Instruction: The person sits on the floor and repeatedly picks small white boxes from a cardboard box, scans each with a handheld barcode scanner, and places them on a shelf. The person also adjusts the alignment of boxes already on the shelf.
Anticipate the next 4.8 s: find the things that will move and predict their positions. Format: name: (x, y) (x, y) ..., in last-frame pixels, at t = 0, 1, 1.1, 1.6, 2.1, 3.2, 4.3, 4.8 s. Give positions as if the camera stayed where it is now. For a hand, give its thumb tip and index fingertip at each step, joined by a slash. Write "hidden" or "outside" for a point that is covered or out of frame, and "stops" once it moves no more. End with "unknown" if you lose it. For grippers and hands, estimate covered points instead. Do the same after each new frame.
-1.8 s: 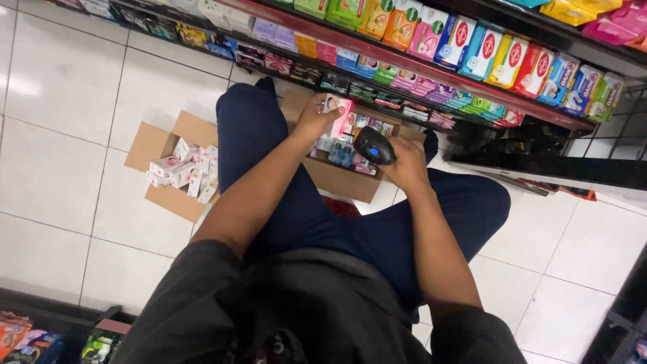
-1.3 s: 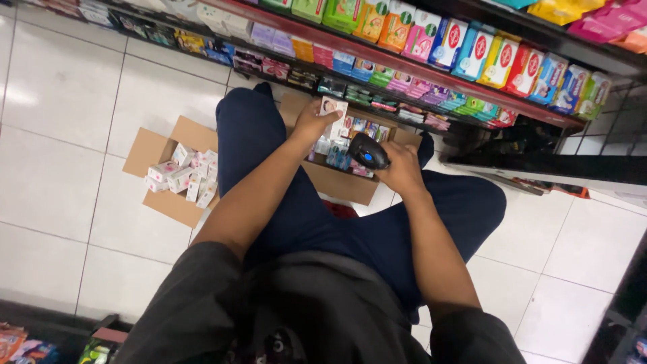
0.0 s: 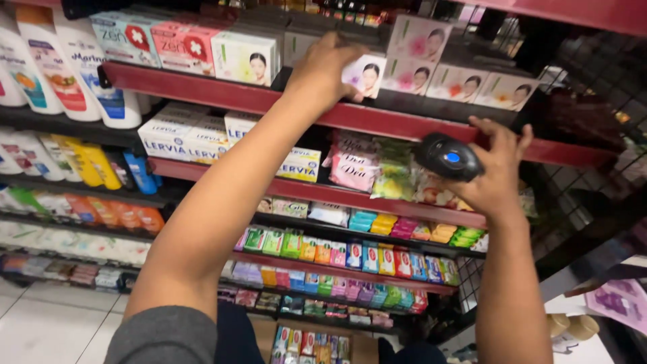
black handheld barcode scanner: (448, 158) (449, 150) (450, 148) (449, 149) (448, 151) (448, 294) outside outside
left hand: (358, 100)/(365, 47) (356, 78)/(352, 50) (357, 77)/(352, 50) (352, 81)/(350, 50) (352, 85)/(348, 53) (281, 260)/(282, 244) outside outside
right hand: (434, 182)/(456, 153) (435, 177)/(454, 146) (435, 175)/(456, 144) (436, 176)/(455, 145) (434, 180)/(453, 147) (406, 286)/(395, 281) outside outside/(203, 363)

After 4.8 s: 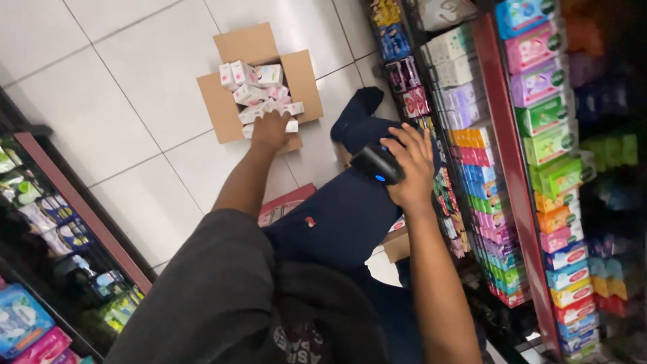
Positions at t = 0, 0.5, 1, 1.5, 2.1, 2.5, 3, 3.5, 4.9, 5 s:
black handheld barcode scanner: (378, 164) (465, 231) (430, 235) (434, 233) (441, 244) (449, 244) (450, 245) (452, 246) hidden hidden
white soap box with red flower: (271, 128) (394, 95) (446, 190) (447, 193) (433, 182) (433, 185) (427, 186) (431, 186) hidden hidden
left hand: (290, 136)/(286, 119) (378, 76)/(388, 59) (459, 188)/(449, 192) (460, 179)/(451, 192) (446, 166)/(439, 171) (447, 168)/(440, 173) (442, 170)/(435, 172) (443, 171)/(440, 174) unknown
right hand: (386, 162)/(384, 141) (442, 230)/(462, 219) (421, 247)/(437, 234) (425, 247)/(440, 236) (432, 251)/(446, 244) (435, 251)/(455, 244) (436, 252)/(458, 245) (439, 250)/(465, 244) unknown

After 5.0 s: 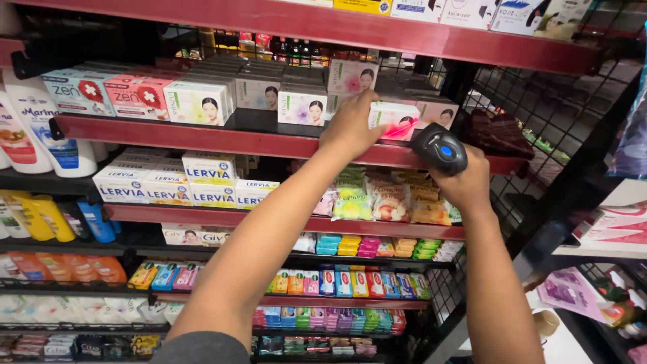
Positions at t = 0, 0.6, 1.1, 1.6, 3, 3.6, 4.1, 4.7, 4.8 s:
left hand: (388, 129)/(377, 95) (376, 137)/(373, 105) (371, 129)/(390, 104) (394, 140)/(397, 117) (399, 165)/(397, 144) (379, 132)/(377, 101) (369, 134)/(379, 106) (370, 135)/(373, 103) (371, 136)/(372, 103)

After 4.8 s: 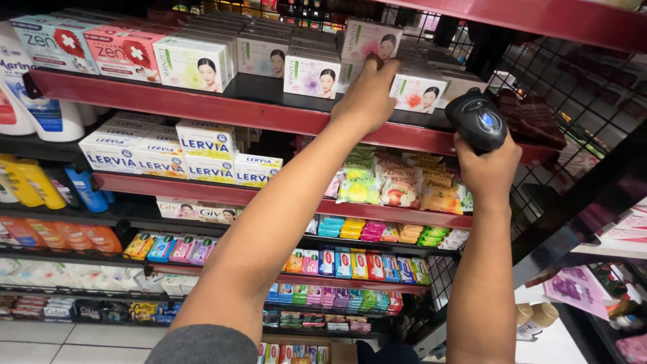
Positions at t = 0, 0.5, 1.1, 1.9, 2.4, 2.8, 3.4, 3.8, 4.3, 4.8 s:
black handheld barcode scanner: (476, 121) (488, 125) (304, 357) outside outside (312, 360) outside outside (317, 360) (318, 359)
white soap box with red flower: (418, 92) (431, 94) stops
white soap box with red flower: hidden hidden hidden outside outside (232, 335) (284, 351) (279, 356) (282, 360) (282, 361)
left hand: (393, 101)/(398, 61) (383, 134)/(384, 113) outside outside outside (227, 334)/(223, 317) (274, 335)/(290, 342) (272, 340)/(280, 341) (275, 343)/(283, 340) (277, 345)/(283, 342)
right hand: (458, 131)/(473, 117) (471, 142)/(484, 125) (304, 319)/(285, 315) outside outside outside/(308, 363) outside outside/(317, 362) outside/(319, 355) outside/(319, 354)

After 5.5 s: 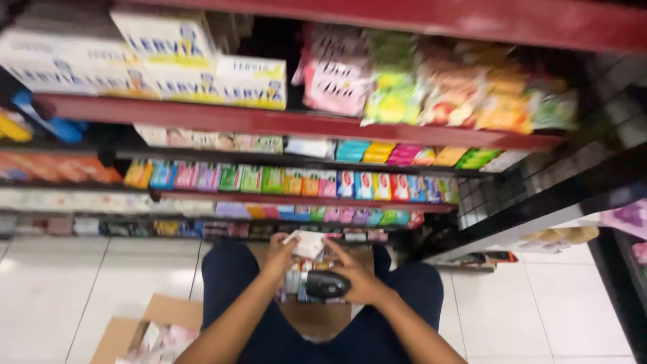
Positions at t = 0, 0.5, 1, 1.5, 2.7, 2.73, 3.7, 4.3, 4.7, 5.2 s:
black handheld barcode scanner: (328, 284) (507, 195) outside outside outside outside (241, 311) (225, 309) stops
white soap box with red flower: (306, 244) (459, 138) outside outside outside outside hidden hidden hidden hidden
left hand: (297, 239)/(292, 235) (408, 165)/(417, 108) outside outside outside outside (251, 323)/(253, 317) outside (226, 363)/(222, 359) outside
right hand: (329, 293)/(317, 269) (452, 207)/(499, 130) outside outside outside outside (240, 297)/(216, 294) (222, 302)/(207, 299) stops

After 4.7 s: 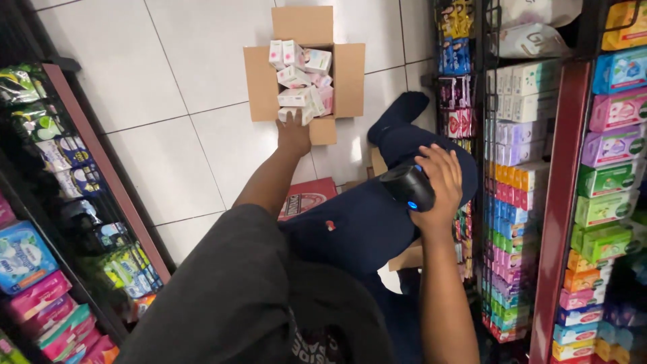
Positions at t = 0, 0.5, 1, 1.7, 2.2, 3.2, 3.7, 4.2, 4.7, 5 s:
black handheld barcode scanner: (407, 186) (406, 187) (463, 209) (434, 249) (444, 254) (448, 253) (453, 258) (452, 258) (437, 255) (480, 287)
white soap box with orange flower: (294, 115) (289, 92) (330, 80) (424, 191) (437, 195) (459, 196) (457, 194) (455, 193) (450, 195) (481, 234)
left hand: (307, 135)/(307, 126) (287, 116)/(285, 105) (327, 89)/(325, 82) (433, 184)/(440, 184) (449, 184)/(453, 183) (463, 204)/(458, 183) (461, 202)/(456, 181) (457, 203)/(455, 181) (440, 206)/(451, 181) (461, 227)/(482, 210)
right hand: (414, 177)/(418, 160) (412, 179)/(416, 161) (442, 199)/(459, 177) (421, 258)/(436, 249) (429, 259)/(448, 252) (431, 259)/(440, 253) (437, 260)/(443, 256) (436, 260)/(443, 256) (421, 260)/(433, 255) (458, 283)/(504, 281)

